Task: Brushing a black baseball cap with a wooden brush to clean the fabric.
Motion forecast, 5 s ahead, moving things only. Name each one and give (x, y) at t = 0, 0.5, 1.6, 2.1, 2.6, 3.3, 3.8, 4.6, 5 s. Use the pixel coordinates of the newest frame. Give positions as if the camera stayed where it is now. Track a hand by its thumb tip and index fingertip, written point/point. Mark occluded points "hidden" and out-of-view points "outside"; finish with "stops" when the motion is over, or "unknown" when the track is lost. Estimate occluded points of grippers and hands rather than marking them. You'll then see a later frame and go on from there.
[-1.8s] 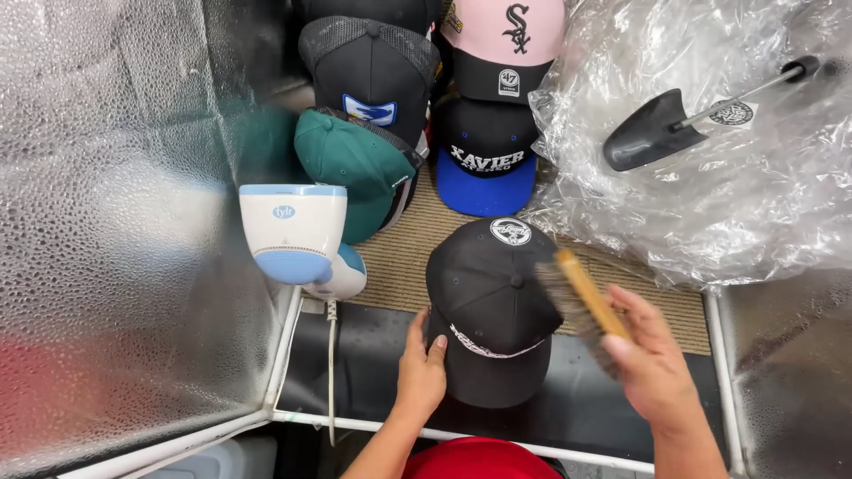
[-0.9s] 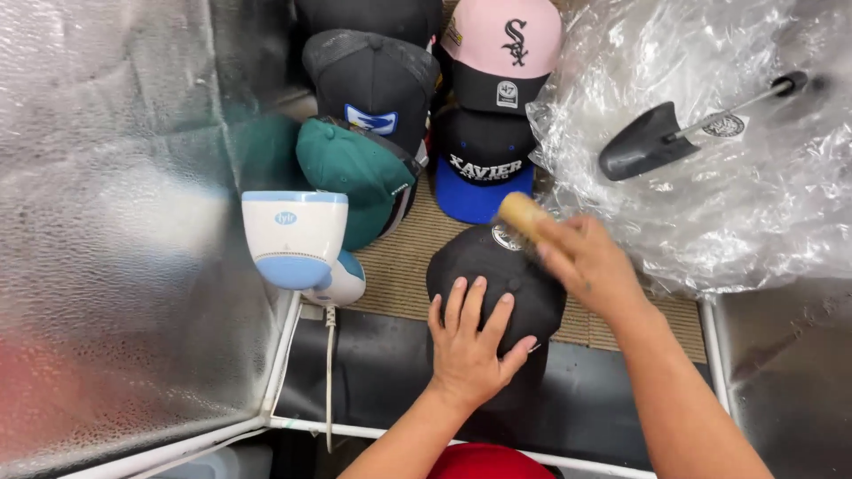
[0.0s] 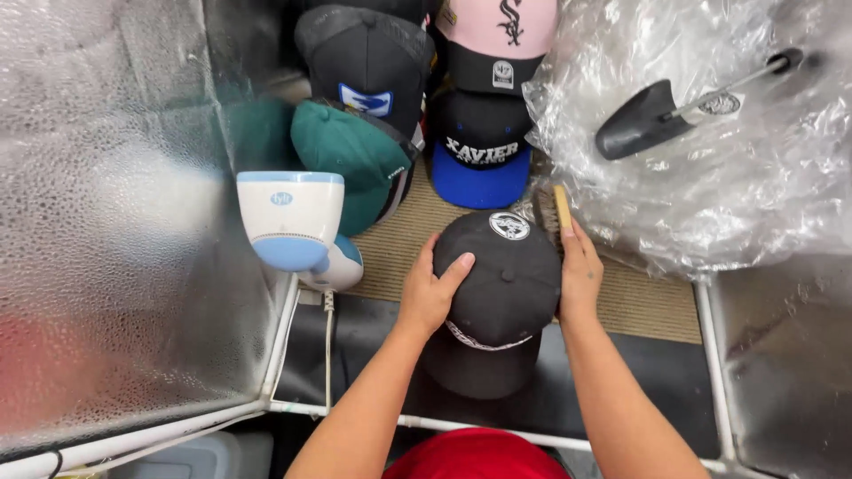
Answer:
wooden brush: (556, 224) (549, 217) (539, 209) (550, 211) (561, 213) (534, 253) (582, 292) (488, 239) (578, 254)
left hand: (473, 256)/(435, 234) (464, 246)/(432, 238) (511, 303)/(461, 266) (512, 304)/(459, 265) (513, 303)/(464, 271) (480, 253)/(453, 266) (454, 229)/(463, 215) (451, 223)/(454, 217) (454, 222)/(449, 213)
right hand: (567, 226)/(570, 219) (554, 224)/(558, 220) (542, 228)/(538, 206) (539, 222)/(534, 227) (557, 225)/(562, 216) (552, 277)/(553, 265) (594, 298)/(595, 277) (497, 261)/(496, 238) (592, 248)/(591, 233)

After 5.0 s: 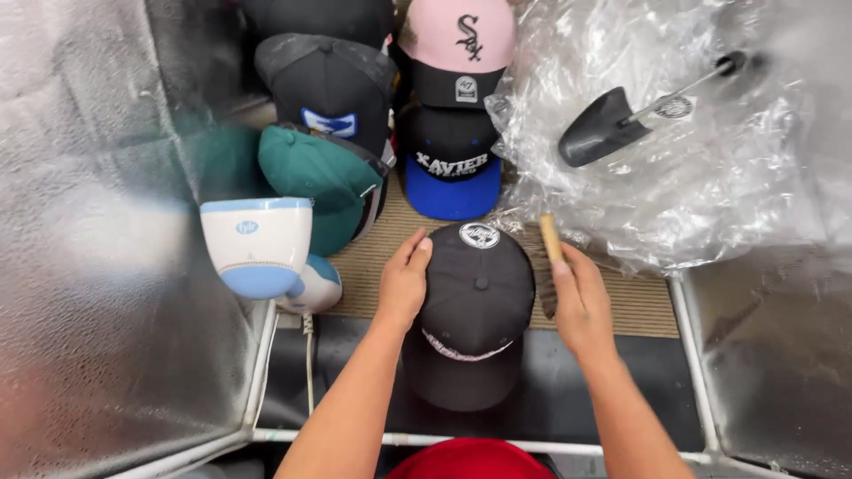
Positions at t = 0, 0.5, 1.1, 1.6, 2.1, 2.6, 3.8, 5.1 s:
wooden brush: (549, 261) (541, 302) (476, 273) (472, 245) (504, 231) (550, 326) (476, 247) (406, 246)
left hand: (425, 237)/(421, 228) (423, 245)/(423, 234) (425, 241)/(419, 233) (423, 239)/(420, 232) (426, 240)/(422, 236) (423, 246)/(419, 241) (468, 275)/(451, 246) (404, 265)/(390, 237)
right hand: (561, 255)/(561, 239) (547, 305)/(540, 301) (487, 299)/(480, 269) (484, 253)/(481, 241) (514, 243)/(515, 228) (559, 322)/(552, 318) (497, 268)/(507, 232) (509, 301)/(532, 262)

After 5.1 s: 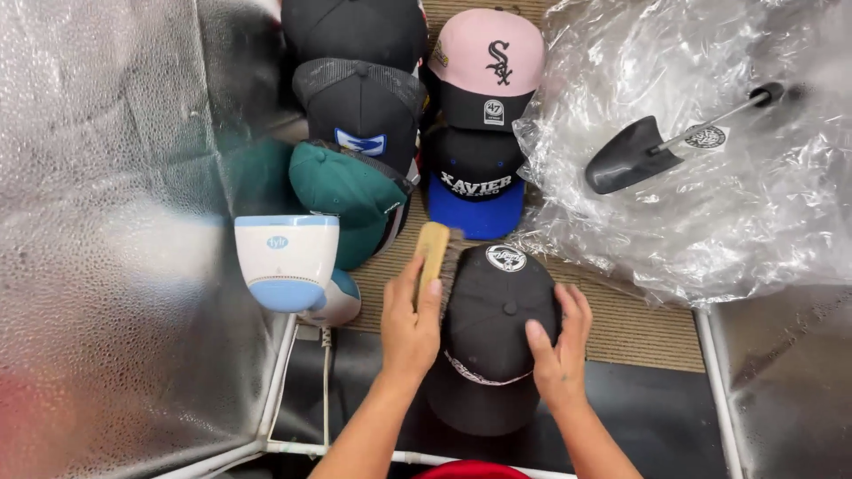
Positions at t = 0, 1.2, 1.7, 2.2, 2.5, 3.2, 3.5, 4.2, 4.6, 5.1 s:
wooden brush: (434, 266) (412, 309) (420, 295) (448, 255) (450, 250) (469, 240) (474, 235) (412, 301) (412, 310) (410, 314)
left hand: (432, 285)/(419, 256) (413, 312)/(401, 304) (421, 311)/(406, 290) (453, 279)/(444, 252) (472, 273)/(464, 252) (480, 255)/(466, 241) (487, 242)/(480, 226) (417, 326)/(398, 297) (417, 334)/(400, 305) (410, 325)/(399, 305)
right hand: (534, 327)/(560, 289) (527, 314)/(555, 277) (527, 312)/(555, 276) (527, 309)/(557, 274) (537, 310)/(558, 273) (562, 313)/(560, 277) (563, 313)/(558, 279) (534, 275)/(550, 283) (498, 244)/(492, 240) (502, 245)/(492, 241)

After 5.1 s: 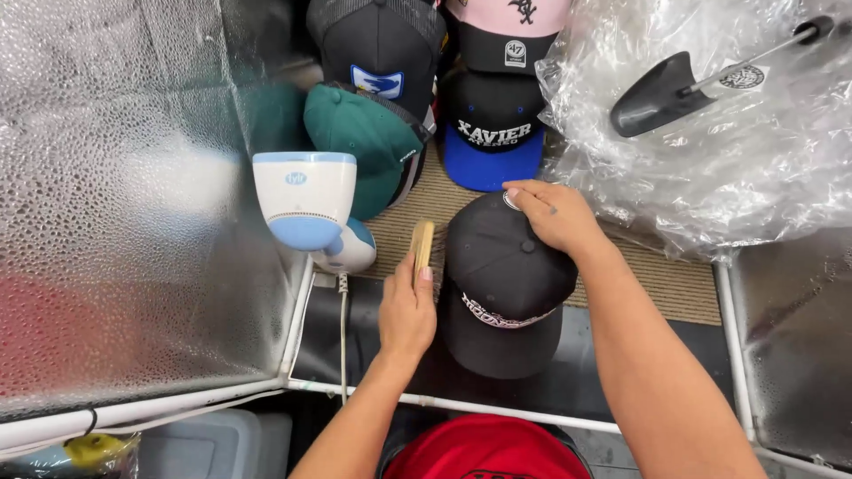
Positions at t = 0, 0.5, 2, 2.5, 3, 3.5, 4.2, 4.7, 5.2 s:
wooden brush: (422, 259) (453, 261) (420, 255) (509, 199) (527, 205) (547, 215) (463, 185) (449, 204) (436, 223)
left hand: (423, 269)/(411, 252) (451, 286)/(434, 252) (427, 263)/(409, 252) (505, 213)/(500, 196) (518, 231)/(520, 201) (540, 225)/(548, 216) (466, 196)/(462, 179) (465, 192)/(449, 201) (435, 240)/(424, 233)
right hand: (516, 187)/(505, 186) (514, 191)/(505, 189) (584, 165)/(560, 168) (626, 173)/(584, 161) (502, 282)/(527, 239) (503, 284)/(521, 253) (505, 281)/(520, 252) (508, 278)/(521, 249) (544, 248)/(543, 232)

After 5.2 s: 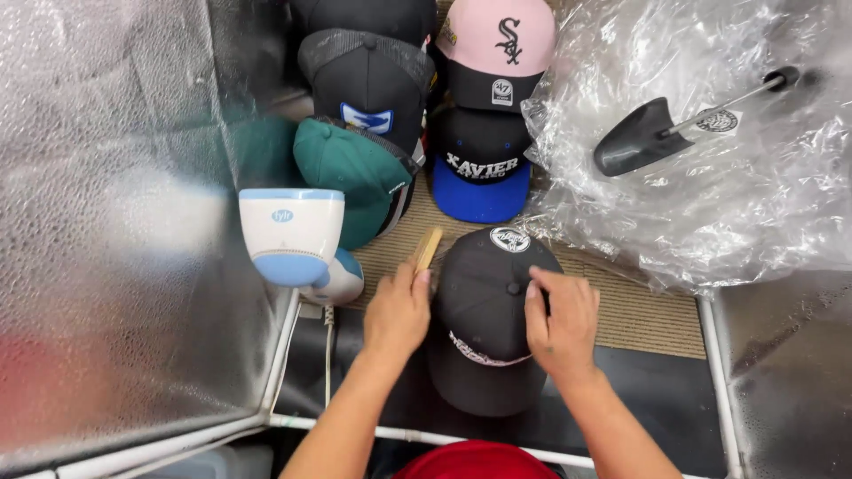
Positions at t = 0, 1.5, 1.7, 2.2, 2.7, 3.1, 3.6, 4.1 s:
wooden brush: (425, 257) (486, 378) (417, 330) (423, 339) (458, 333) (488, 326) (437, 275) (414, 285)
left hand: (423, 275)/(413, 266) (462, 380)/(467, 361) (405, 342)/(404, 321) (403, 336)/(409, 318) (448, 357)/(428, 314) (487, 365)/(460, 304) (438, 301)/(409, 267) (421, 290)/(407, 285)
right hand: (532, 286)/(530, 270) (500, 223)/(499, 240) (496, 222)/(495, 228) (495, 223)/(494, 231) (497, 223)/(497, 237) (497, 224)/(503, 244) (498, 222)/(494, 229) (508, 203)/(503, 208)

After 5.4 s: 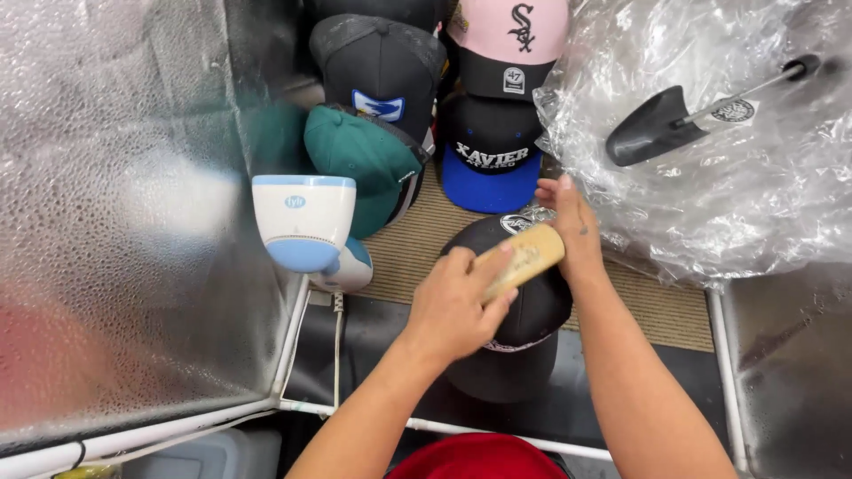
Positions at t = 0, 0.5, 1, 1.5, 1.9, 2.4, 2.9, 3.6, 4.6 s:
wooden brush: (519, 262) (475, 251) (570, 235) (542, 218) (502, 254) (534, 216) (550, 248) (546, 229) (569, 306)
left hand: (511, 297)/(506, 251) (475, 284)/(459, 252) (478, 288)/(424, 252) (433, 303)/(445, 326) (432, 307)/(444, 328) (432, 307)/(445, 326) (426, 302)/(440, 324) (470, 229)/(467, 215) (467, 218)/(470, 220)
right hand: (567, 179)/(539, 182) (571, 190)/(560, 176) (573, 267)/(583, 235) (549, 224)/(554, 212) (512, 276)/(514, 252) (544, 222)/(547, 217) (567, 253)/(567, 244) (554, 243)/(564, 221) (576, 304)/(572, 297)

